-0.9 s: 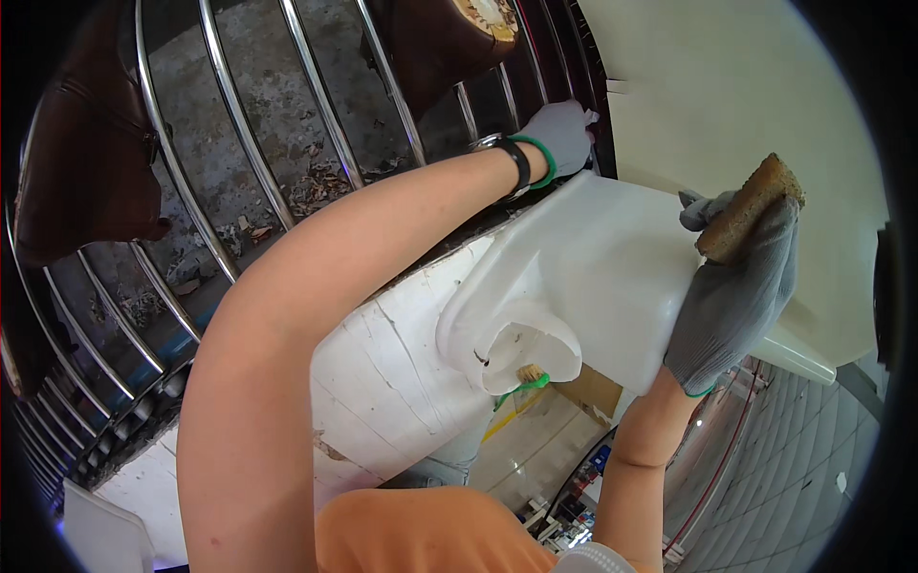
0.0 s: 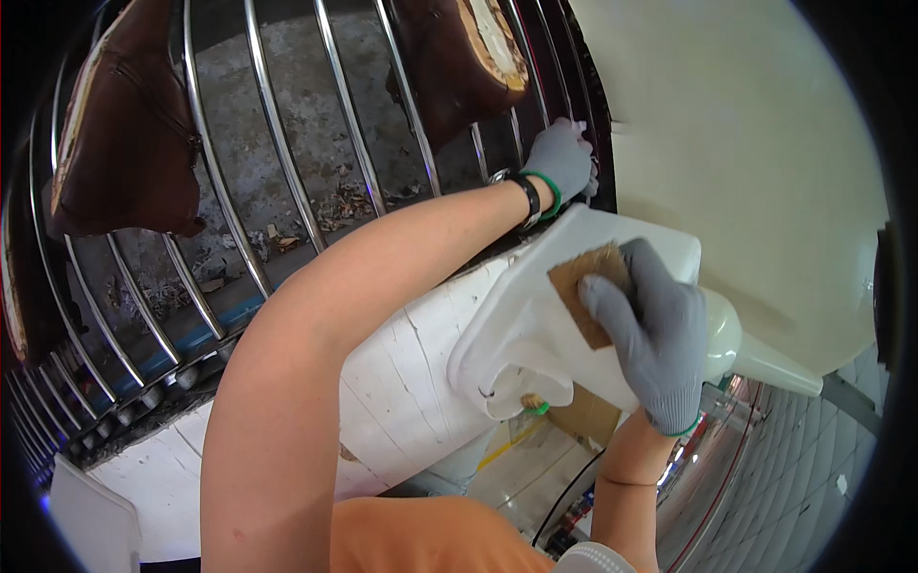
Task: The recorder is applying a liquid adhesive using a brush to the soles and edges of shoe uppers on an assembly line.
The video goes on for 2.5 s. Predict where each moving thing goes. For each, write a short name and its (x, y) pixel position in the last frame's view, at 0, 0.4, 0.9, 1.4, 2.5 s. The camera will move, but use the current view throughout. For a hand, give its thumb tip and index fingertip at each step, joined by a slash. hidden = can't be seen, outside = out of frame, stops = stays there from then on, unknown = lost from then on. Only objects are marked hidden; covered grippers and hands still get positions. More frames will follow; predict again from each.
brown rubber block: (588, 288) (556, 330) (549, 333) stops
left hand: (586, 138)/(590, 141) (590, 150)/(580, 138) (573, 206)/(547, 184) (575, 199)/(574, 191) (577, 198)/(571, 202)
right hand: (586, 281)/(614, 282) (543, 340)/(579, 323) (537, 344)/(573, 331) stops

